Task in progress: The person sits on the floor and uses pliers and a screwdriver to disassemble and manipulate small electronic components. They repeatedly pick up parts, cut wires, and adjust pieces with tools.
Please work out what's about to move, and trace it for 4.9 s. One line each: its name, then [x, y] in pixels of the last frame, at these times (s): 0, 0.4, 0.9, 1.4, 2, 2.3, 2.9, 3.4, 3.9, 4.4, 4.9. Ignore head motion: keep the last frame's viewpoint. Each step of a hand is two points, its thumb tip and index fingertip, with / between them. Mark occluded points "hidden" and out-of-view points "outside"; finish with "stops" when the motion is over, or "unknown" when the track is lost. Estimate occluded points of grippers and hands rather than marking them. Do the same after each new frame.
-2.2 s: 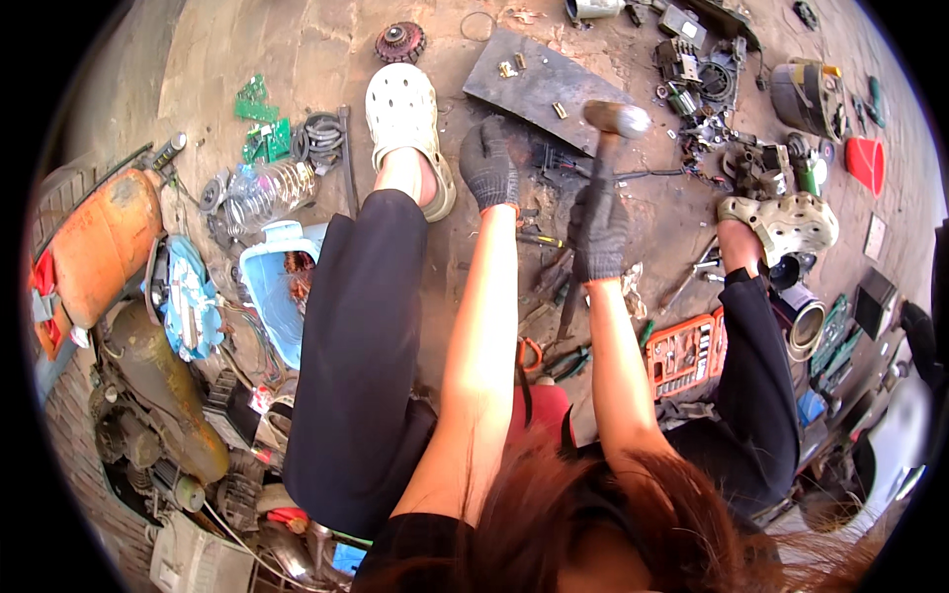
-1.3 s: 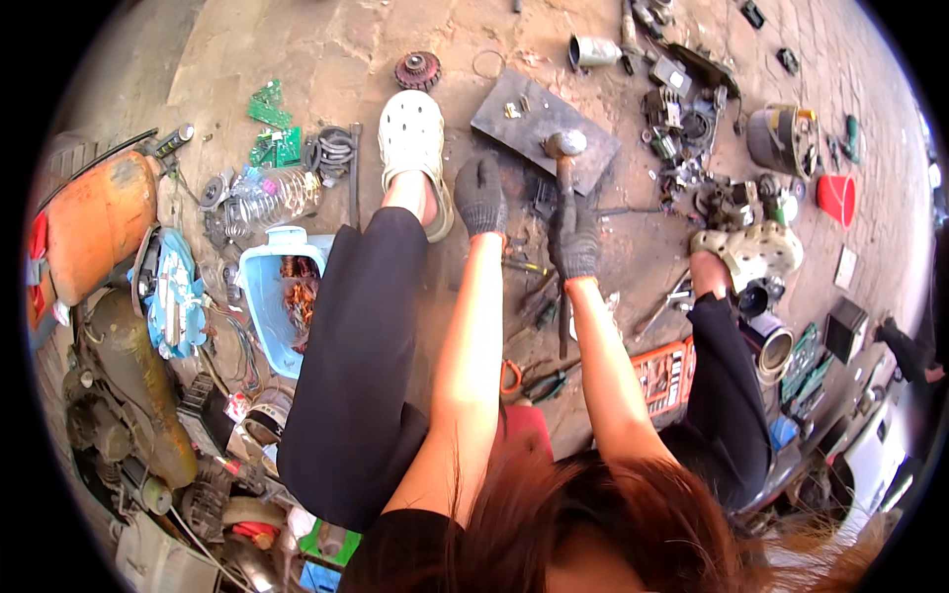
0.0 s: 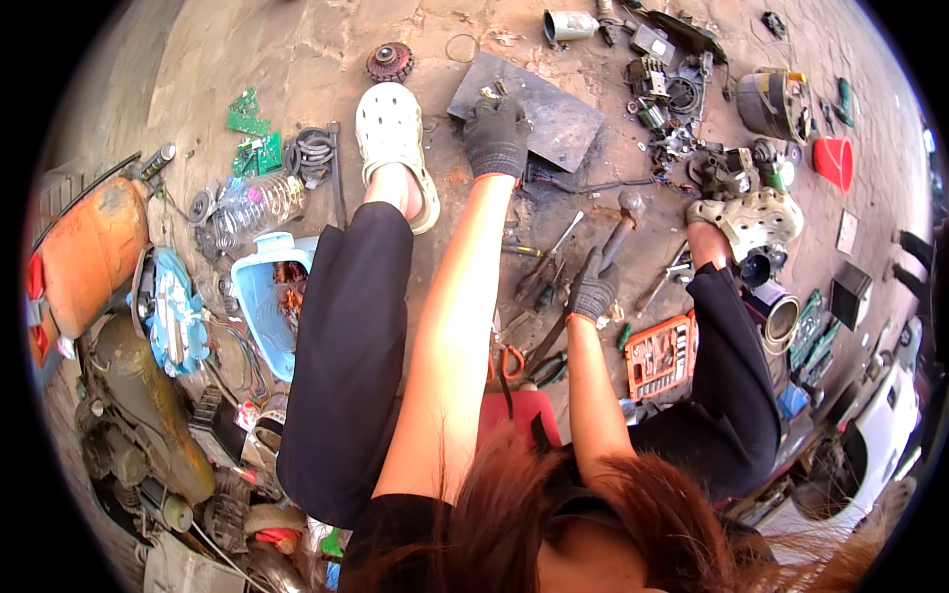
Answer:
hammer: [611, 249] [604, 269] [588, 290] stops
small brass electrical component: [514, 123] [495, 124] [579, 264] [535, 331] [504, 305] [524, 309] [529, 341] [522, 372] [532, 373] [535, 367] [511, 339]
green-handled screwdriver: [555, 273] [555, 273] [555, 273] [555, 273] [555, 273] [553, 282] [576, 357] [588, 503] [602, 507] [608, 499] [576, 434]
left hand: [529, 121]/[519, 107] [516, 142]/[508, 135] [573, 282]/[576, 269] [535, 351]/[538, 327] [512, 315]/[509, 305] [527, 326]/[519, 308] [528, 364]/[529, 348] [517, 395]/[514, 377] [527, 396]/[527, 379] [527, 391]/[527, 373] [506, 351]/[504, 339]
right hand: [595, 247]/[598, 259] [583, 270]/[597, 279] [618, 285]/[618, 262] [542, 351]/[545, 336] [536, 282]/[552, 286] [536, 283]/[555, 287] [581, 341]/[572, 325] [581, 445]/[586, 424] [587, 447]/[594, 429] [590, 441]/[596, 424] [562, 390]/[559, 373]

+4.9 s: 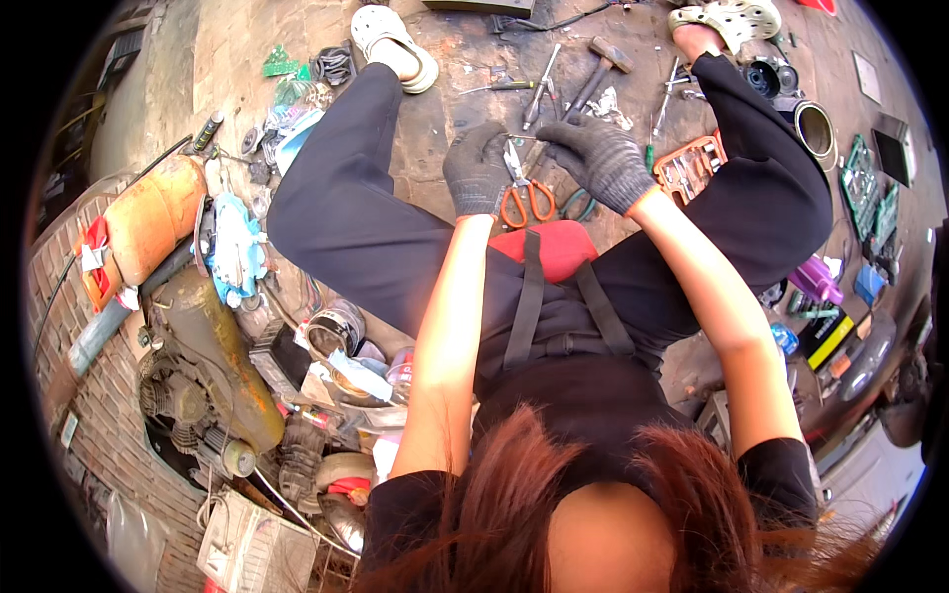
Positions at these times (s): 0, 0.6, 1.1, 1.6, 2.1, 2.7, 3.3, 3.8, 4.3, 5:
small brass electrical component: [507, 136] [507, 125] [505, 127] [505, 125] [499, 125] [512, 131] [536, 141] [529, 137] [548, 120] [523, 122]
green-handled screwdriver: [552, 141] [559, 135] [548, 147] [546, 143] [545, 122] [560, 116] [550, 125] [582, 104] [572, 110] [556, 142]
left hand: [501, 140]/[497, 131] [496, 134]/[502, 121] [500, 137]/[507, 123] [500, 135]/[505, 122] [497, 135]/[496, 122] [511, 141]/[511, 133] [540, 152]/[536, 129] [531, 150]/[526, 124] [540, 135]/[546, 116] [512, 130]/[513, 113]
right hand: [556, 150]/[547, 134] [564, 150]/[558, 125] [568, 166]/[562, 138] [565, 161]/[558, 136] [562, 144]/[559, 121] [578, 139]/[580, 115] [554, 147]/[565, 123] [574, 123]/[583, 113] [557, 128]/[559, 124] [579, 156]/[581, 140]

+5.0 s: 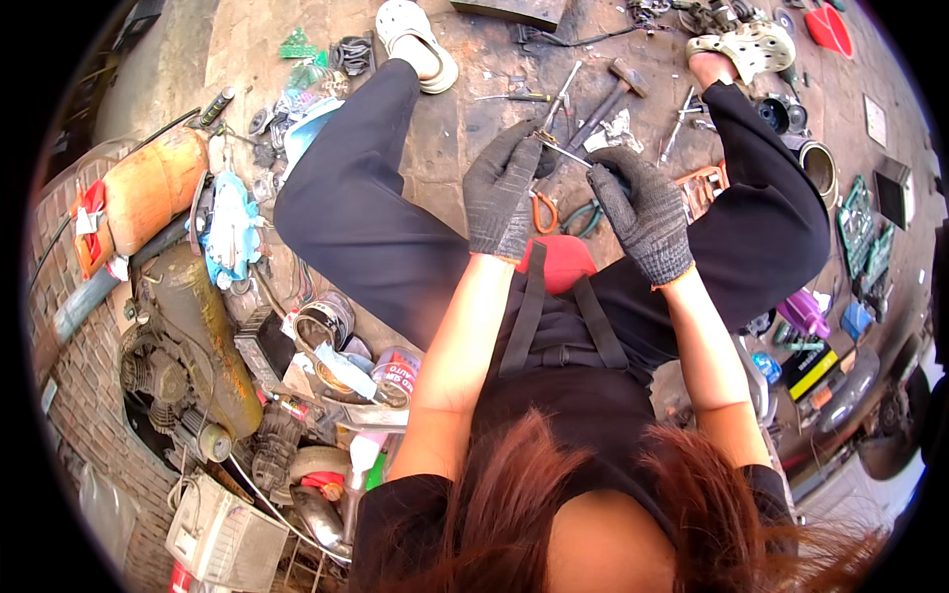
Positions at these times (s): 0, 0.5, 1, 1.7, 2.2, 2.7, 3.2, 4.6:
small brass electrical component: [544, 136] [550, 139] [581, 126] hidden hidden hidden hidden [542, 194]
green-handled screwdriver: [592, 166] [591, 167] [600, 122] [590, 128] [585, 131] [598, 118] [576, 179] [616, 149]
left hand: [534, 143]/[535, 127] [546, 151]/[552, 127] [577, 134]/[581, 125] [580, 143]/[567, 138] [562, 138]/[556, 127] [536, 163]/[541, 168] [524, 126]/[541, 134] [530, 174]/[550, 159]
right hand: [596, 177]/[599, 162] [601, 165]/[586, 176] [611, 126]/[594, 137] [582, 146]/[589, 153] [576, 127]/[590, 123] [617, 107]/[596, 113] [565, 160]/[569, 158] [597, 153]/[594, 155]

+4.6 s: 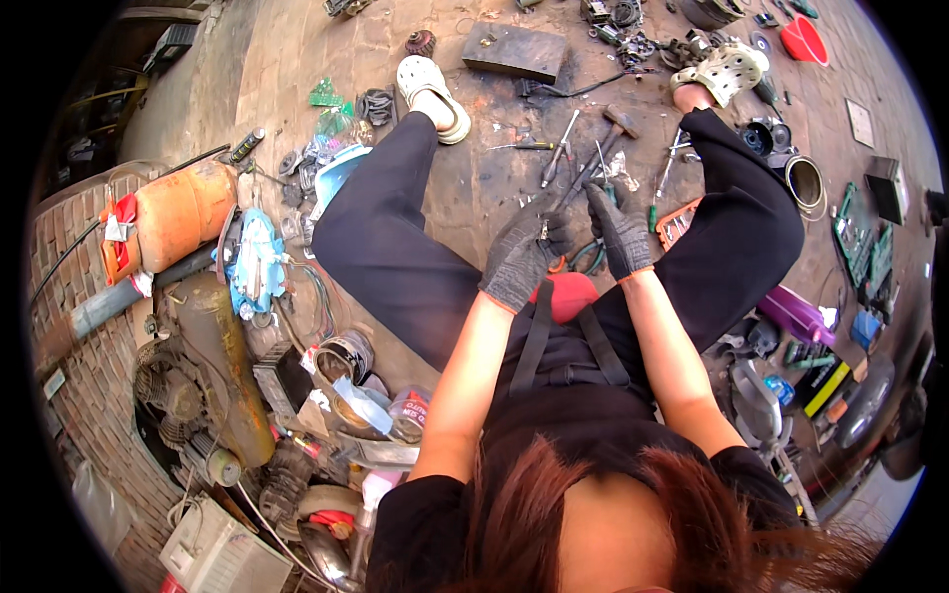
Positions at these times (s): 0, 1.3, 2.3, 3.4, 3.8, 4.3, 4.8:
small brass electrical component: [546, 227] [562, 199] [566, 210] [525, 176] [452, 169] [475, 177] [502, 171]
green-handled screwdriver: [608, 184] [603, 206] [614, 213] [620, 201] [588, 191] [564, 154] [564, 154]
long-nose pliers with teal handles: [593, 252] [593, 252] [593, 252] [593, 252] [597, 253] [601, 255] [581, 226]
left hand: [534, 209]/[551, 196] [546, 211]/[540, 192] [551, 213]/[550, 179] [532, 185]/[531, 163] [458, 179]/[456, 161] [475, 186]/[477, 175] [502, 183]/[503, 169]
right hand: [591, 188]/[590, 190] [583, 219]/[575, 214] [583, 227]/[594, 208] [609, 203]/[595, 192] [580, 204]/[581, 206] [584, 260]/[595, 274] [584, 214]/[576, 224]

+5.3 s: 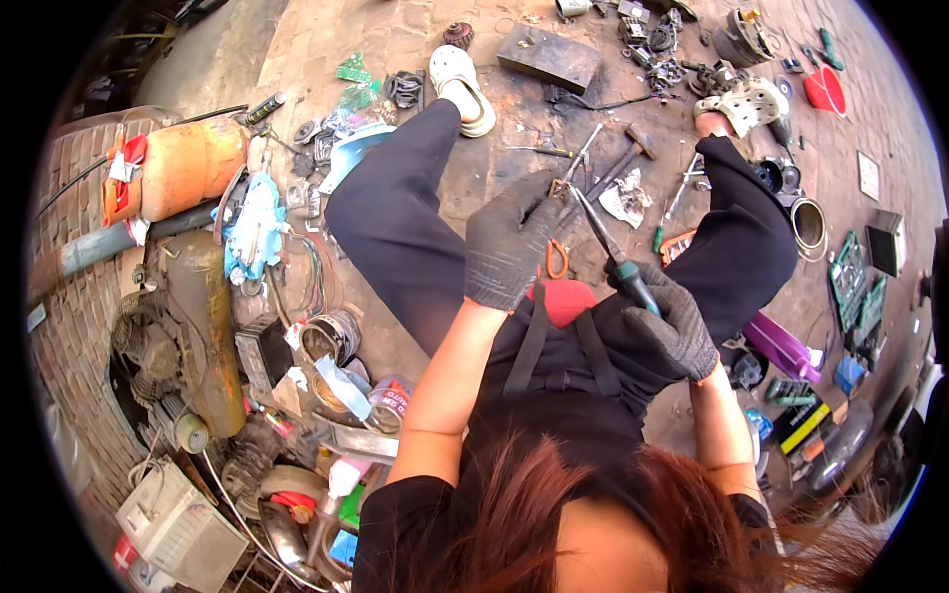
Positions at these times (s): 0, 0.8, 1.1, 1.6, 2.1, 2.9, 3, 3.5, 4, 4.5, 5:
small brass electrical component: [559, 188] [566, 187] [569, 186] [581, 171] [602, 160] hidden hidden hidden hidden hidden hidden
long-nose pliers with teal handles: [617, 262] [608, 269] [612, 263] [613, 250] [611, 231] [597, 237] [596, 230] [592, 229] [585, 212] [705, 149] [643, 192]
left hand: [556, 204]/[551, 175] [552, 213]/[556, 186] [554, 199]/[557, 178] [569, 173]/[580, 172] [590, 159]/[600, 158] [573, 141]/[583, 171] [570, 141]/[584, 173] [564, 142]/[577, 168] [560, 141]/[571, 170] [549, 203]/[555, 221] [579, 145]/[609, 157]
right hand: [630, 317]/[628, 310] [625, 313]/[617, 315] [626, 308]/[621, 309] [623, 294]/[614, 291] [622, 269]/[602, 251] [619, 279]/[596, 267] [620, 273]/[594, 254] [606, 265]/[588, 251] [594, 241]/[580, 237] [686, 156]/[685, 162] [646, 227]/[629, 201]

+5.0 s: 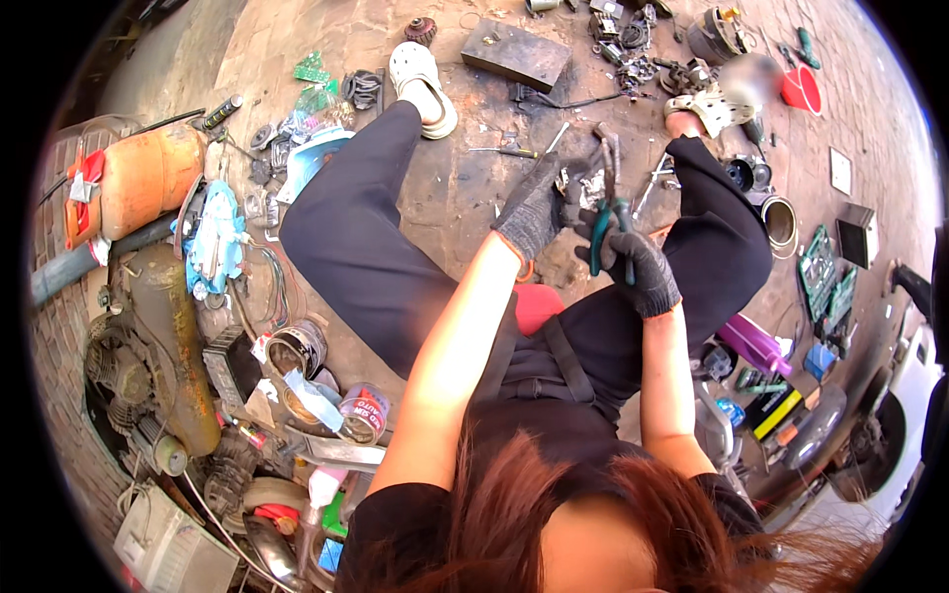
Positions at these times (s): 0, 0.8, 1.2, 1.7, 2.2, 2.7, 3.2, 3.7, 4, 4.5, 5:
small brass electrical component: hidden [575, 178] [574, 189] [573, 198] [580, 219] [577, 214] [570, 224] [576, 229] [568, 226] [556, 230] [510, 209]
long-nose pliers with teal handles: [614, 203] [680, 169] [673, 175] [671, 204] [686, 191] [656, 180] [659, 189] [616, 186] [624, 176] [606, 179] [605, 252]
left hand: [547, 151]/[578, 164] [557, 172]/[570, 144] [560, 191]/[567, 153] [548, 203]/[574, 163] [567, 221]/[583, 179] [561, 214]/[578, 191] [552, 215]/[572, 202] [565, 233]/[577, 209] [567, 248]/[578, 203] [554, 240]/[563, 209] [522, 225]/[519, 188]
right hand: [616, 239]/[598, 209] [604, 202]/[608, 189] [582, 210]/[592, 194] [583, 237]/[592, 215] [601, 227]/[616, 212] [601, 228]/[600, 218] [595, 243]/[595, 227] [585, 240]/[604, 217] [585, 237]/[594, 230] [582, 233]/[587, 226] [599, 313]/[598, 298]

